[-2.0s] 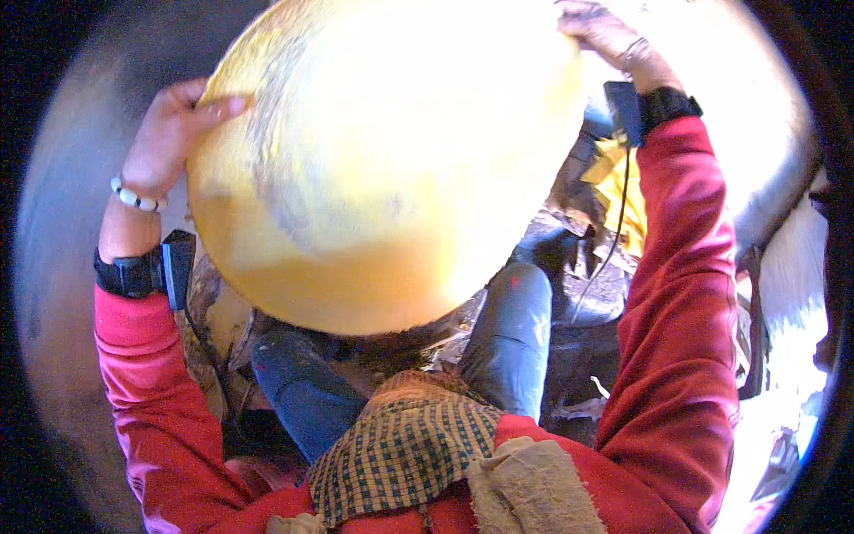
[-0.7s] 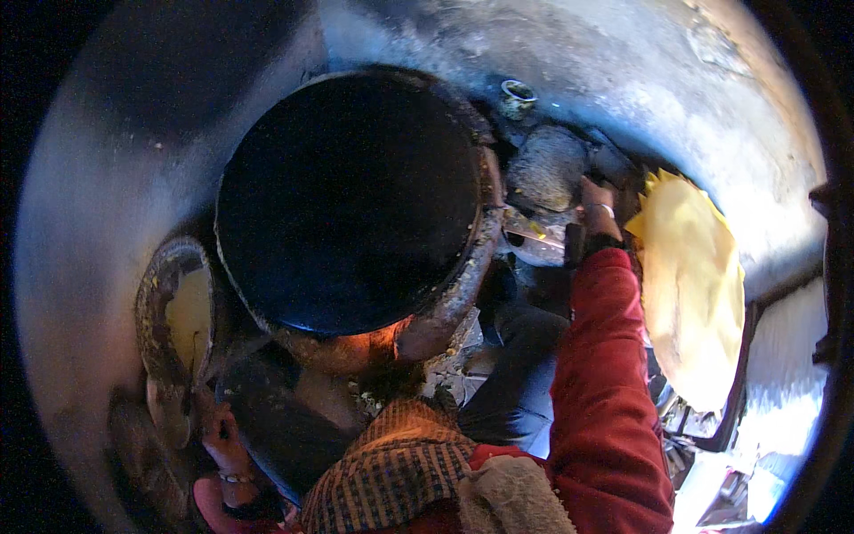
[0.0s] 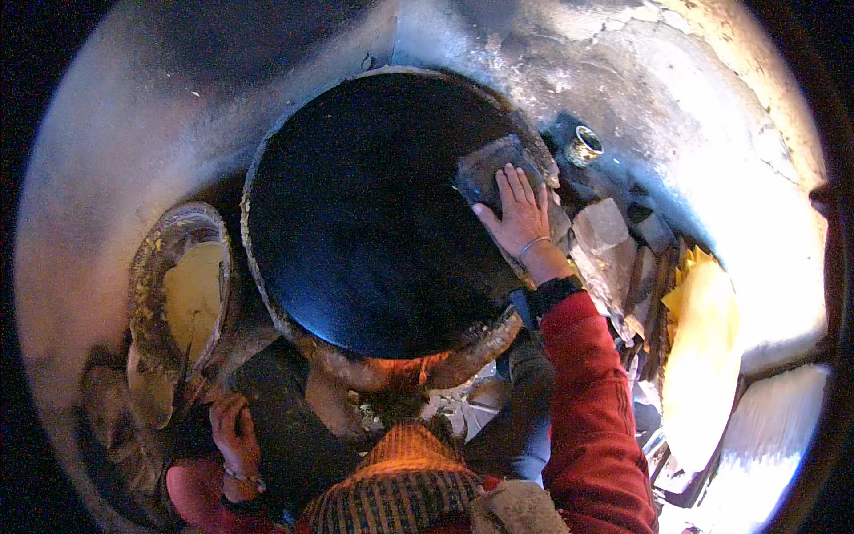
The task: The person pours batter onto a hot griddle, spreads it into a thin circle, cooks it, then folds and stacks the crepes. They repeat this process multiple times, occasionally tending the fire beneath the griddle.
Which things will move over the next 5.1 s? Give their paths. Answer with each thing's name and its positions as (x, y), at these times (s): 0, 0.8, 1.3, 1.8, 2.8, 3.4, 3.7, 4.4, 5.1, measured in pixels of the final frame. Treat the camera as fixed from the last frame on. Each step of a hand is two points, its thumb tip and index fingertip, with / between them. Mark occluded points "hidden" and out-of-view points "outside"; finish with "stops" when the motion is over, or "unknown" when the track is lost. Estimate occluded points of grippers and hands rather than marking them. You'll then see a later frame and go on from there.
dark oily wiping cloth: (498, 174) (343, 121) (425, 324) (446, 260) (547, 257) (593, 239) stops
left hand: (242, 410)/(243, 402) (239, 414)/(235, 403) (241, 411)/(241, 404) (248, 405)/(248, 400) (239, 402)/(239, 396) (246, 404)/(245, 398) (223, 414)/(214, 403) (174, 380)/(187, 374) (182, 402)/(175, 383)
right hand: (486, 205)/(508, 169) (295, 141)/(298, 106) (410, 361)/(397, 321) (446, 292)/(432, 259) (560, 276)/(562, 243) (646, 227)/(649, 224) (594, 175)/(594, 163) (226, 294)/(224, 276) (203, 262)/(217, 254)

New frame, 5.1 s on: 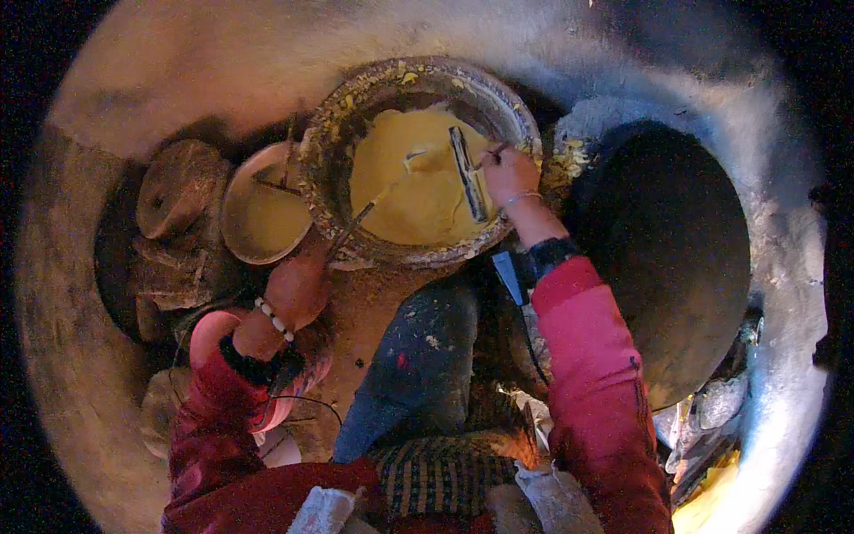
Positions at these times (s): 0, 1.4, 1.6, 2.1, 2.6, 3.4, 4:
long-handled metal ladle: (364, 212) (418, 231) (392, 229) (403, 211) (416, 209) (558, 159) (718, 214)
T-shaped batter spreader: (468, 174) (474, 127) (501, 119) (526, 168) (556, 204) (659, 326) (682, 425)
left hand: (326, 273)/(330, 245) (375, 307)/(388, 300) (362, 290)/(371, 278) (384, 234)/(388, 237) (386, 235)/(395, 231) (537, 215)/(541, 192) (669, 301)/(702, 269)
right hand: (477, 151)/(490, 155) (536, 124)/(526, 129) (561, 125)/(546, 126) (596, 183)/(579, 180) (626, 224)/(608, 218) (700, 363)/(690, 351) (697, 456)/(691, 444)

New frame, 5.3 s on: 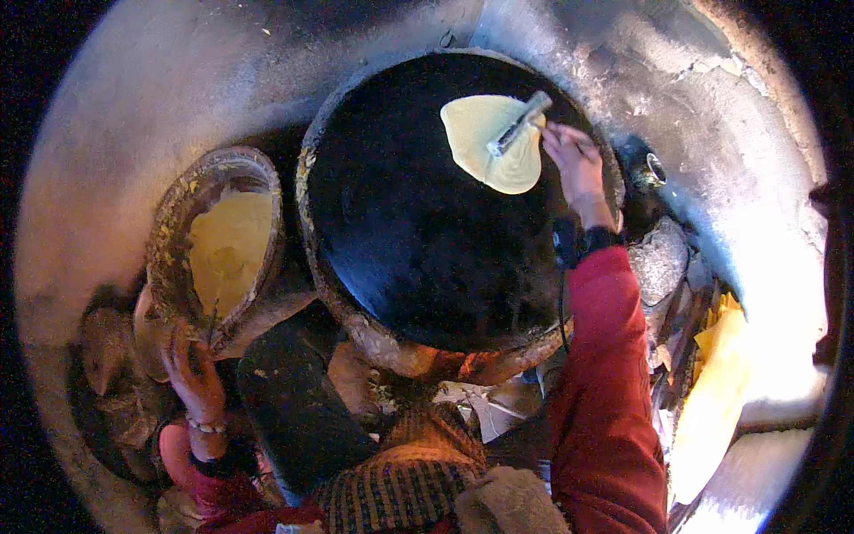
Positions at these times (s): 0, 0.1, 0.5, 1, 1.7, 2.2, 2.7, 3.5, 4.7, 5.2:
T-shaped batter spreader: (520, 123) (536, 138) (512, 187) (478, 124) (556, 229) (408, 232) (503, 100) (581, 244) (420, 102) (615, 140)
left hand: (206, 346)/(193, 326) (242, 349)/(232, 328) (300, 356)/(303, 343) (310, 351)/(315, 337) (309, 352)/(313, 342) (310, 355)/(315, 343) (325, 343)/(331, 334) (330, 352)/(334, 345) (306, 384)/(307, 365) (301, 376)/(304, 362)
right hand: (563, 135)/(558, 129) (564, 167)/(561, 158) (491, 223)/(481, 205) (506, 87)/(514, 92) (537, 266)/(551, 257) (386, 170)/(385, 164) (567, 89)/(556, 87) (563, 293)/(562, 275) (446, 64)/(448, 54) (635, 153)/(646, 156)

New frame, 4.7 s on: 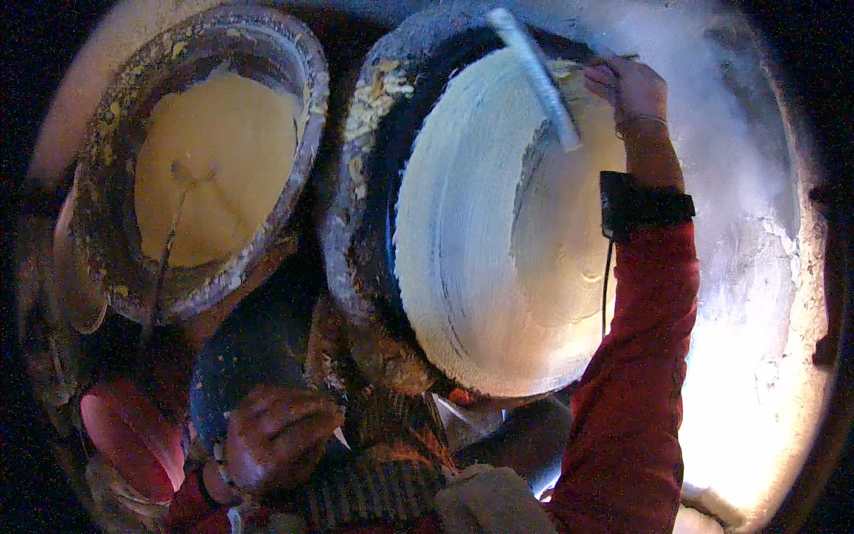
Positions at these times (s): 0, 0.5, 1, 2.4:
T-shaped batter spreader: (536, 80) (663, 218) (638, 348) (603, 311)
left hand: (319, 434)/(335, 422) (314, 424)/(326, 415) (302, 406)/(310, 396) (246, 346)/(244, 333)
right hand: (596, 69)/(603, 60) (674, 243)/(678, 247) (654, 374)/(654, 374) (626, 341)/(620, 337)

